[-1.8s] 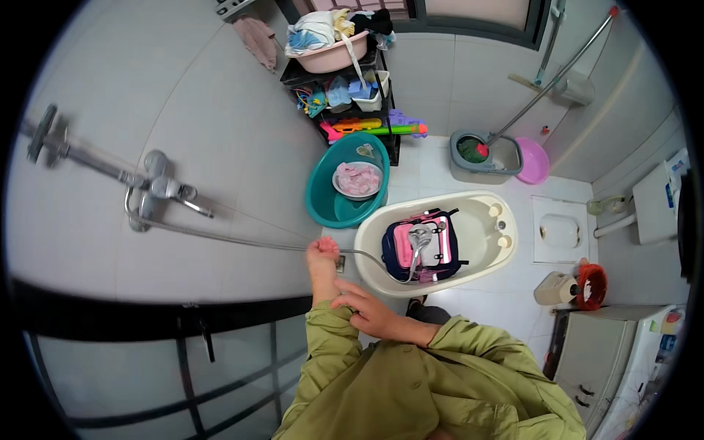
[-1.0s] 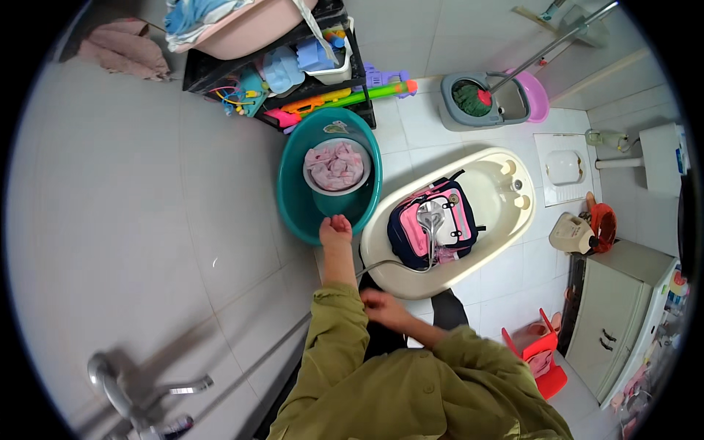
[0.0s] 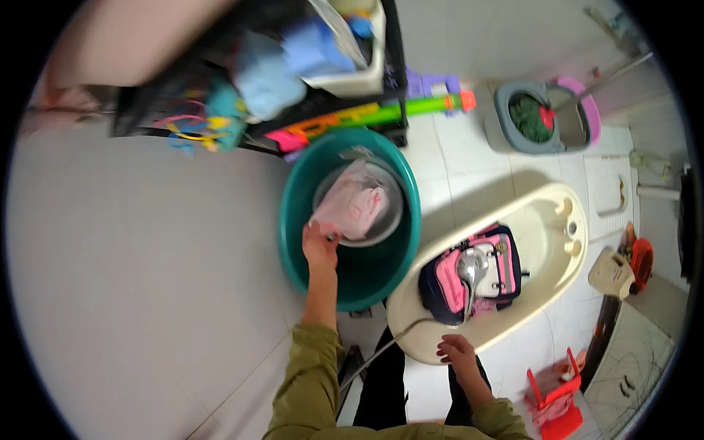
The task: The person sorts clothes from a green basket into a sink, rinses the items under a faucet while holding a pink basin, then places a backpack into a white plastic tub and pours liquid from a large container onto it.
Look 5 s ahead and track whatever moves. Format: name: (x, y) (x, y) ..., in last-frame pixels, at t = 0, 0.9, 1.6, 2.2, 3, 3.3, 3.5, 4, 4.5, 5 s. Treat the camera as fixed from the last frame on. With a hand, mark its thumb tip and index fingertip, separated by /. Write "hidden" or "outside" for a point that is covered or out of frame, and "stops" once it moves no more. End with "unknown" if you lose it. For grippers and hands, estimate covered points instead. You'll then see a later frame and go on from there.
pink plastic basin: (127, 38) (233, 22) (449, 244) (579, 438) hidden hidden hidden hidden hidden hidden
pink patterned garment: (352, 202) (334, 315) (294, 343) (586, 395) hidden hidden hidden hidden hidden hidden
left hand: (312, 219)/(315, 215) (243, 377)/(260, 352) (184, 434)/(204, 401) unknown

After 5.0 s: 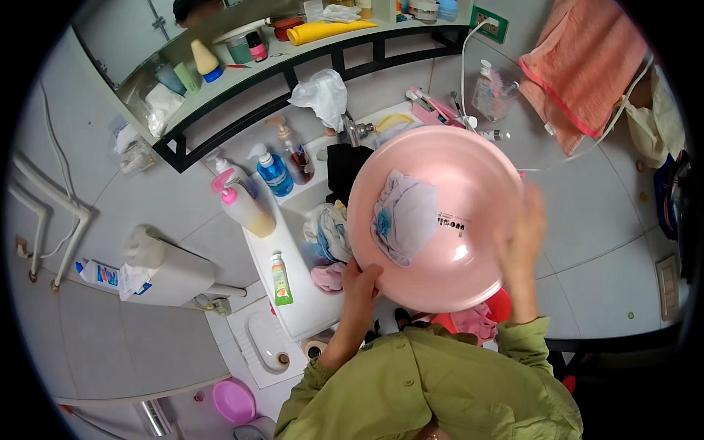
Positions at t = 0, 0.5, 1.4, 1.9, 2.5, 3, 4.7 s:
pink plastic basin: (438, 218) (342, 254) (217, 367) (227, 368) (242, 402) (247, 405) (252, 409)
pink patterned garment: (328, 277) (328, 277) (328, 277) (328, 277) (328, 277) (328, 277) (351, 235)
pile of mixed clothes: (336, 203) (336, 203) (336, 203) (373, 193) (374, 208) (368, 202) (375, 190)
left hand: (376, 264)/(375, 257) (288, 322)/(279, 306) (275, 438)/(255, 438) outside/(252, 438) outside outside outside
right hand: (501, 219)/(509, 185) (408, 230)/(413, 209) (367, 152)/(368, 138) (380, 206)/(384, 193) (398, 179)/(404, 175) (379, 211)/(367, 188) (366, 198)/(357, 190)

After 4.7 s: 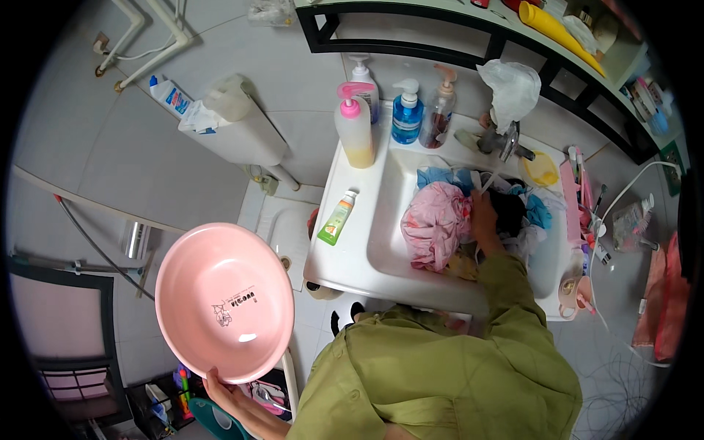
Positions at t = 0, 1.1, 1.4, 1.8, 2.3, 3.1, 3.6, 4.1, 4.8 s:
pink plastic basin: (224, 302) (239, 288) (252, 286) (248, 288) (254, 272) (253, 264) (258, 293) (278, 295) (270, 277)
pink patterned garment: (436, 224) (463, 227) (450, 234) (412, 247) (426, 263) stops
pile of mixed clothes: (497, 214) (505, 201) (509, 214) (477, 218) (471, 220) (461, 209) (454, 211) stops
left hand: (209, 370)/(205, 364) (217, 351)/(212, 345) (224, 347)/(218, 340) (222, 346)/(218, 339) (226, 335)/(224, 332) (227, 328)/(226, 324) (241, 359)/(242, 356) (260, 358)/(258, 351) (254, 340)/(253, 337)
right hand: (474, 205)/(473, 192) (495, 212)/(512, 182) (462, 222)/(471, 190) (419, 248)/(419, 240) (521, 213)/(544, 207) (445, 204)/(448, 196) (471, 195)/(478, 187) (476, 227)/(486, 209) (453, 202)/(464, 173)

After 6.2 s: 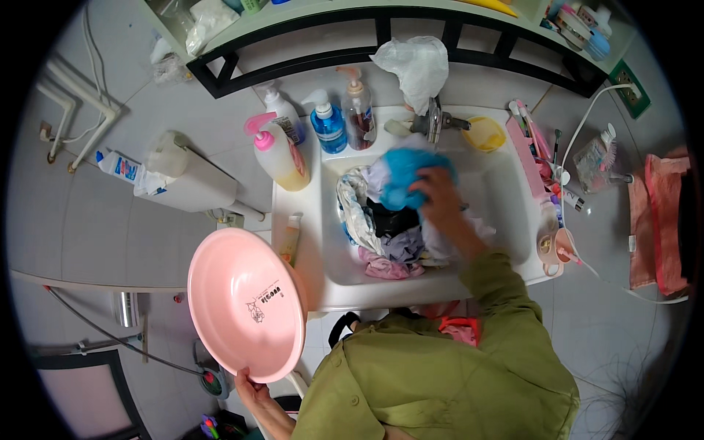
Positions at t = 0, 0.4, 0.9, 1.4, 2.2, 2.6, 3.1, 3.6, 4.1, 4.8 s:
pink plastic basin: (248, 306) (249, 309) (237, 336) (254, 352) (239, 332) (238, 331) (241, 336) (242, 345) (246, 322) (252, 316)
pink patterned garment: (387, 266) (387, 266) (387, 266) (387, 266) (423, 233) (385, 241) (389, 223) (396, 229) (384, 205) (354, 219)
pile of mixed clothes: (401, 209) (399, 208) (413, 212) (409, 216) (441, 192) (420, 198) (432, 201) (434, 218) (448, 229) (423, 220)
left hand: (243, 367)/(242, 365) (247, 373)/(245, 369) (244, 390)/(244, 391) (251, 402)/(247, 399) (236, 379)/(236, 378) (235, 377)/(234, 379) (238, 382)/(238, 383) (241, 396)/(239, 395) (249, 383)/(248, 378) (264, 374)/(263, 370)
right hand: (419, 198)/(413, 188) (384, 202)/(382, 188) (464, 220)/(467, 206) (366, 235)/(352, 221) (463, 226)/(471, 221) (403, 230)/(411, 197) (404, 190)/(408, 181) (419, 204)/(428, 199) (403, 214)/(415, 195) (376, 247)/(383, 206)

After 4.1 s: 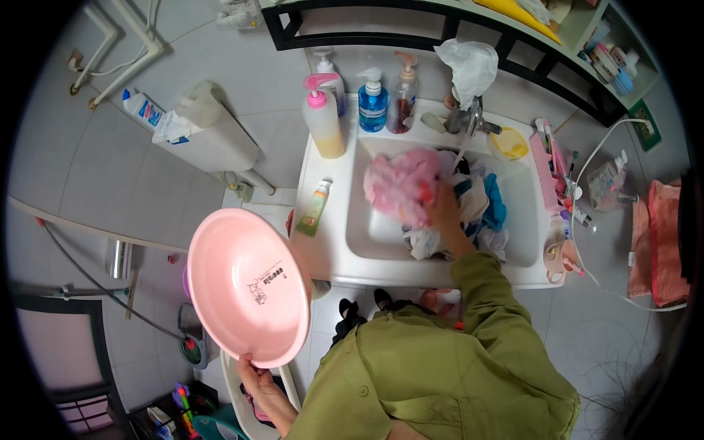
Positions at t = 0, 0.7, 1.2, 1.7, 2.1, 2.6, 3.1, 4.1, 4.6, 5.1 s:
pink plastic basin: (250, 288) (258, 283) (261, 280) (266, 288) (259, 288) (259, 282) (260, 274) (263, 293) (268, 289) (273, 283)
pink patterned garment: (403, 185) (373, 194) (373, 194) (407, 175) (433, 178) (420, 164) (419, 162) hidden hidden hidden
pile of mixed clothes: (462, 211) (440, 200) (433, 196) (451, 208) (455, 218) (446, 210) (444, 208) (446, 206) (420, 225) (414, 212)
left hand: (246, 354)/(244, 349) (263, 345)/(262, 341) (275, 347)/(273, 345) (274, 354)/(268, 353) (267, 351)/(265, 348) (270, 343)/(267, 339) (264, 341)/(259, 334) (267, 359)/(259, 350) (271, 358)/(262, 349) (269, 349)/(260, 341)
right hand: (421, 193)/(433, 177) (393, 222)/(404, 184) (372, 215)/(369, 187) (430, 178)/(432, 167) (489, 182)/(492, 172) (443, 176)/(450, 152) (423, 173)/(426, 149) (486, 161)/(486, 146) (419, 196)/(422, 171) (404, 199)/(404, 183)

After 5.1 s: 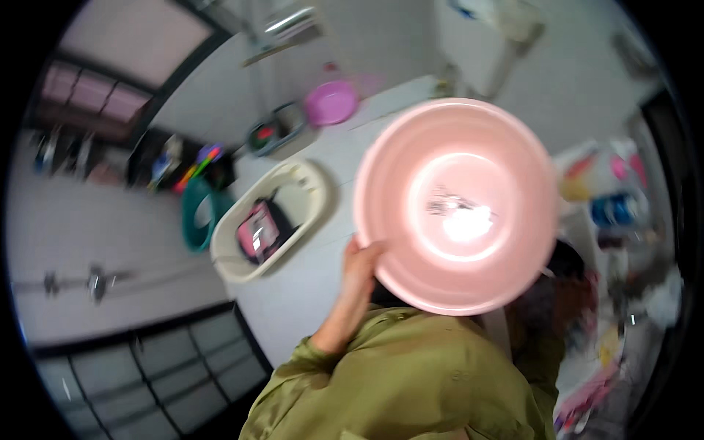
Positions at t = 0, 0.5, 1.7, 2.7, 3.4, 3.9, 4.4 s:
pink plastic basin: (455, 207) (464, 195) (477, 196) (497, 199) (473, 205) (482, 206) (479, 224)
pink patterned garment: hidden (589, 293) (589, 293) (589, 293) (572, 302) (595, 327) (595, 316)
pile of mixed clothes: (550, 291) (555, 295) (567, 318) (567, 307) (558, 312) stops
left hand: (380, 242)/(376, 224) (396, 197)/(392, 182) (413, 211)/(408, 186) (441, 226)/(434, 201) (405, 233)/(404, 203) (406, 230)/(406, 200) (403, 246)/(400, 216)
right hand: (556, 276)/(568, 268) (549, 301)/(576, 302) (534, 301)/(548, 298) (572, 285)/(585, 283) (555, 320)/(567, 316) (569, 337)/(583, 333) (568, 323)/(584, 325)

